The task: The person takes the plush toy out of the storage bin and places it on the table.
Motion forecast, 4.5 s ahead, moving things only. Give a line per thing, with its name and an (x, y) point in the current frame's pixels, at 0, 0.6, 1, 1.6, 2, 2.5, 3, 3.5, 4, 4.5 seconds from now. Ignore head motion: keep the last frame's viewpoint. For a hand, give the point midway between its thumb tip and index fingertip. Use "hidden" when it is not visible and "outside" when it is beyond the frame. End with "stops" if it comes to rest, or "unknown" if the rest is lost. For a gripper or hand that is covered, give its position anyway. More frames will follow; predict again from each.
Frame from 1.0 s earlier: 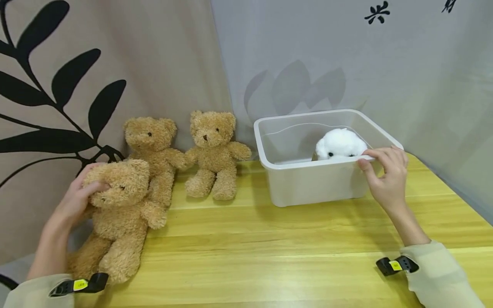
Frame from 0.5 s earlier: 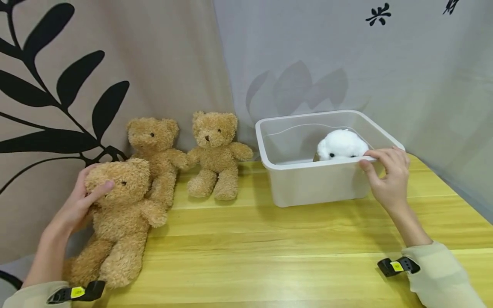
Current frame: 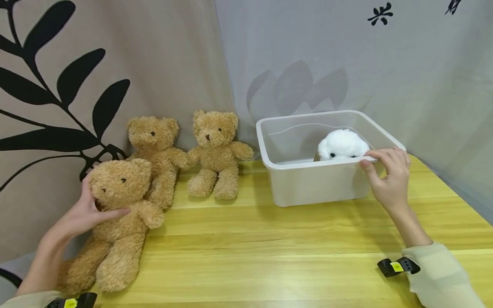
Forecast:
left hand: (108, 187) (101, 187) (94, 176) (95, 149) (127, 140) (176, 137) (222, 140) (266, 140) (297, 134) (322, 126)

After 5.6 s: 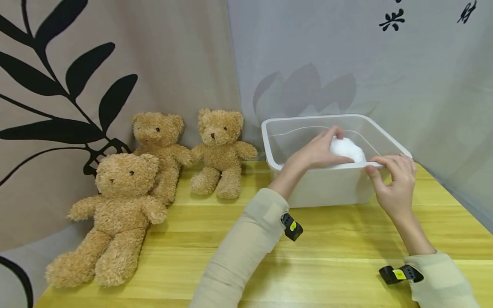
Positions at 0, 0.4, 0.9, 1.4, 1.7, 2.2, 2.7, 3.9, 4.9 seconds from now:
white plush dog in red shirt: (346, 154) (343, 155) (340, 154) (340, 150) (339, 141) (330, 132) (316, 125) (242, 153) (208, 184)
left hand: (342, 150) (338, 148) (336, 146) (336, 139) (335, 126) (316, 112) (302, 101) (225, 124) (196, 160)

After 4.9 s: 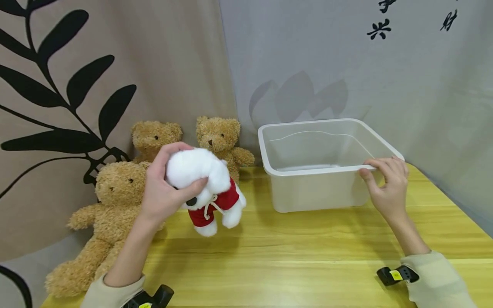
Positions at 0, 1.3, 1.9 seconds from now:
white plush dog in red shirt: (206, 188) (200, 220) (194, 224)
left hand: (194, 165) (195, 204) (188, 208)

